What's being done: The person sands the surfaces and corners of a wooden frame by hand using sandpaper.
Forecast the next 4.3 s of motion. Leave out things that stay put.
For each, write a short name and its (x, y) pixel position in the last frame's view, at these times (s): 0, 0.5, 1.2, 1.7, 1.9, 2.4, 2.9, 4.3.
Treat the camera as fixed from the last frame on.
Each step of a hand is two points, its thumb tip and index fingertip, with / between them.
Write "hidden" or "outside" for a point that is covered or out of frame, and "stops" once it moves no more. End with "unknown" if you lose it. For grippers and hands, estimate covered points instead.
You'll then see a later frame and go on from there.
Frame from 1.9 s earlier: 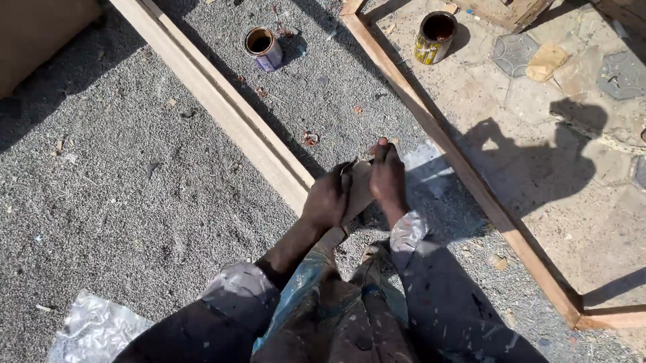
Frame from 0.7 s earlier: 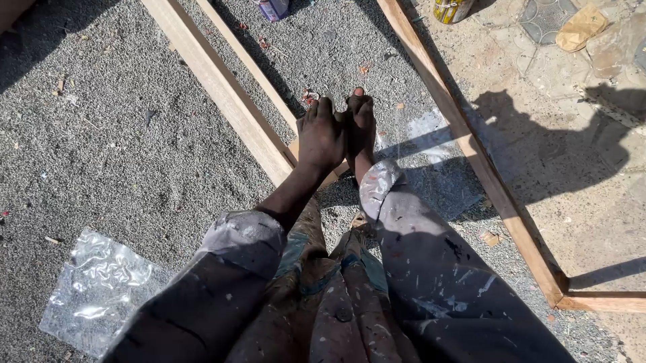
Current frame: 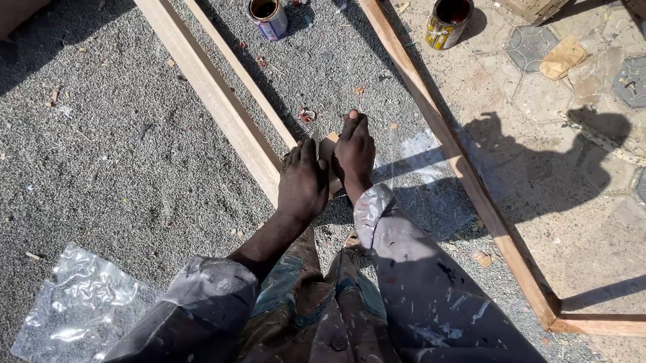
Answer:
pale wooden frame: (222, 109) (227, 104) (228, 102) (230, 107) (223, 96) (231, 90) (224, 85) (231, 93)
dark sandpaper sheet: hidden (338, 120) (331, 126) (353, 116) (309, 140) (333, 127) (361, 109) (332, 129)
left hand: (326, 149)/(316, 133) (337, 144)/(332, 134) (336, 145)/(334, 137) (354, 125)/(346, 127) (319, 153)/(316, 150) (338, 145)/(329, 135) (358, 125)/(355, 121) (341, 151)/(335, 130)
right hand: (349, 116)/(350, 117) (359, 110)/(353, 117) (360, 112)/(355, 117) (361, 111)/(356, 116) (363, 109)/(354, 115) (366, 104)/(361, 112) (357, 120)/(362, 118) (379, 107)/(369, 109)

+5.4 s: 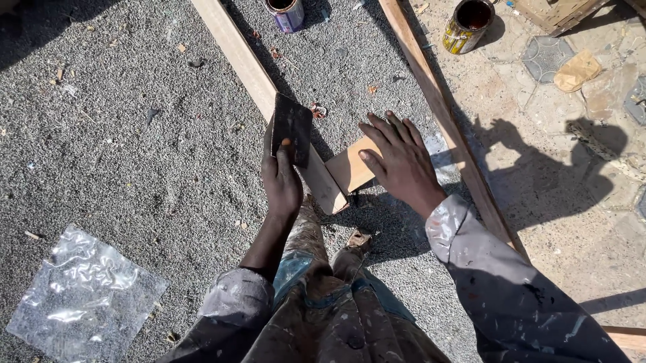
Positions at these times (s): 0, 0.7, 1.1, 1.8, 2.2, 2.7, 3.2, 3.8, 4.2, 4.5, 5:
pale wooden frame: (257, 91) (262, 93) (240, 56) (205, 11) (242, 93) (233, 129) (248, 137) (210, 81) (226, 78) (220, 82) (229, 49)
dark sandpaper sheet: (292, 129) (325, 138) (342, 129) (371, 136) (375, 140) (326, 193) (337, 186) (346, 179) (352, 175) (343, 175) (360, 177)
left hand: (277, 139)/(270, 113) (316, 147)/(319, 116) (332, 132)/(339, 101) (336, 165)/(369, 157) (353, 135)/(376, 151) (319, 192)/(335, 207) (299, 191)/(327, 204) (330, 156)/(342, 143) (352, 145)/(338, 145) (364, 138)/(346, 140) (364, 141)/(349, 147)
right hand: (357, 152)/(357, 128) (394, 143)/(387, 129) (400, 145)/(393, 137) (354, 183)/(363, 176) (332, 197)/(350, 198) (309, 218)/(321, 217) (323, 203)/(348, 193) (330, 167)/(353, 170) (335, 170)/(353, 168) (345, 163)/(372, 167) (356, 156)/(375, 166)

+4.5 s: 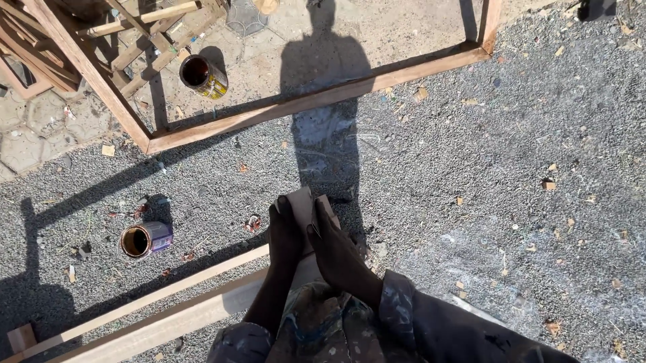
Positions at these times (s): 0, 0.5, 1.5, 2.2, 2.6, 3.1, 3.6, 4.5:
pale wooden frame: (207, 311) (180, 295) (184, 296) (183, 300) (180, 306) (176, 310) (165, 328) (181, 325)
dark sandpaper sheet: (315, 212) (320, 197) (301, 166) (320, 192) (330, 199) (339, 210) (260, 215) (298, 222)
left hand: (286, 186)/(286, 200) (289, 187)/(292, 199) (287, 183)/(292, 195) (285, 182)/(293, 195) (286, 184)/(295, 196) (288, 190)/(295, 199) (228, 221)/(251, 205) (304, 223)/(300, 211)
right hand: (304, 209)/(314, 184) (300, 199)/(314, 181) (291, 173)/(304, 159) (319, 210)/(318, 198) (315, 203)/(324, 214) (343, 209)/(335, 208) (274, 213)/(278, 205) (281, 176)/(294, 195)

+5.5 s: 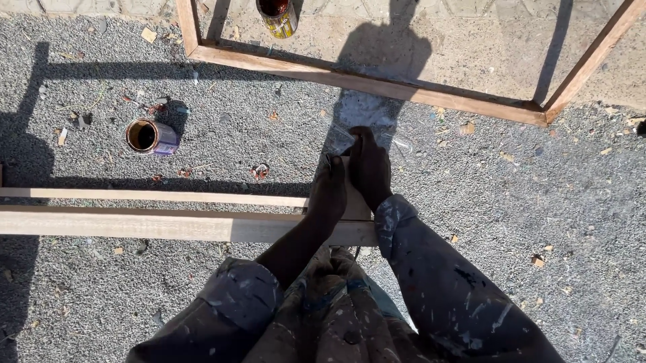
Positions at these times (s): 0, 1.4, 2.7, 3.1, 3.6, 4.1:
pale wooden frame: (197, 226) (183, 224) (138, 224) (129, 219) (138, 203) (139, 199)
dark sandpaper sheet: hidden hidden (340, 172) (336, 194) (336, 164) (328, 182)
left hand: (342, 167)/(337, 160) (335, 150)/(337, 153) (334, 168)/(343, 163) (340, 184)/(352, 188) (340, 163)/(346, 178) (335, 177)/(334, 189)
right hand: (355, 139)/(348, 133) (359, 136)/(350, 131) (351, 136)/(359, 132) (347, 129)/(343, 141) (355, 112)/(348, 124) (359, 112)/(349, 125)

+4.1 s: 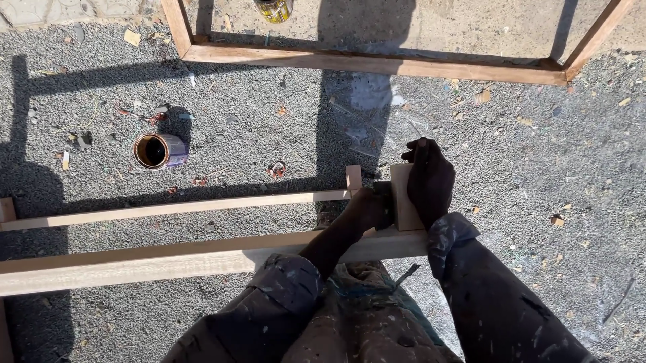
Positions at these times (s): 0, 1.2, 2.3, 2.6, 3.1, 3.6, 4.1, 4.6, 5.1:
pale wooden frame: (212, 260) (236, 253) (230, 261) (225, 262) (219, 286) (217, 292) (210, 298) (206, 290) (206, 290)
dark sandpaper sheet: (382, 200) (381, 191) (378, 161) (376, 193) (383, 214) (429, 198) (426, 205) (434, 215) (439, 226)
left hand: (391, 196)/(388, 205) (387, 199)/(394, 201) (390, 173)/(392, 175) (385, 185)/(389, 191) (385, 191)/(391, 199) (414, 185)/(431, 198) (414, 203)/(429, 220) (376, 220)/(382, 230) (375, 247)/(377, 249)
right hand: (425, 138)/(409, 147) (420, 136)/(408, 148) (420, 140)/(409, 149) (423, 145)/(412, 151) (463, 174)/(451, 163) (484, 199)/(471, 184) (464, 202)/(465, 185) (429, 223)/(427, 221) (435, 223)/(431, 223)

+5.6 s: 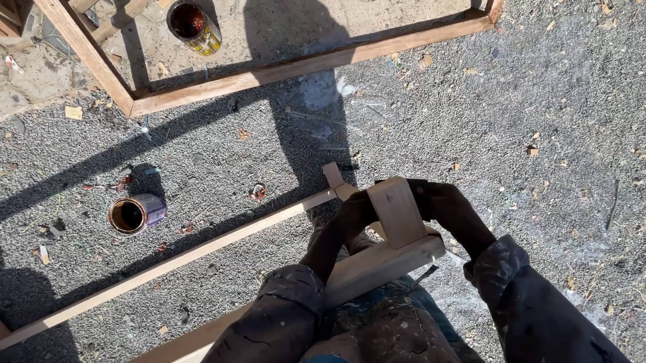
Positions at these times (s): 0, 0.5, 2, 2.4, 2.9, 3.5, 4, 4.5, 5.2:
pale wooden frame: (217, 333) (217, 333) (217, 333) (217, 333) (217, 333) (217, 333) (169, 337) (158, 326) (105, 299)
dark sandpaper sheet: (414, 192) (389, 171) (409, 197) (406, 192) (408, 194) (359, 207) (286, 203) (271, 210) (158, 271)
left hand: (380, 238)/(376, 236) (361, 190)/(374, 191) (364, 199)/(376, 204) (364, 200)/(379, 207) (370, 203)/(382, 203) (359, 203)/(359, 206) (279, 210)/(280, 211) (271, 217)/(270, 218) (165, 299)/(169, 304)
right hand: (408, 192)/(403, 192) (402, 179)/(399, 179) (404, 197)/(400, 196) (405, 194)/(397, 193) (404, 192)/(397, 193) (408, 166)/(399, 180) (359, 153)/(366, 159) (334, 170)/(339, 157) (270, 232)/(275, 214)

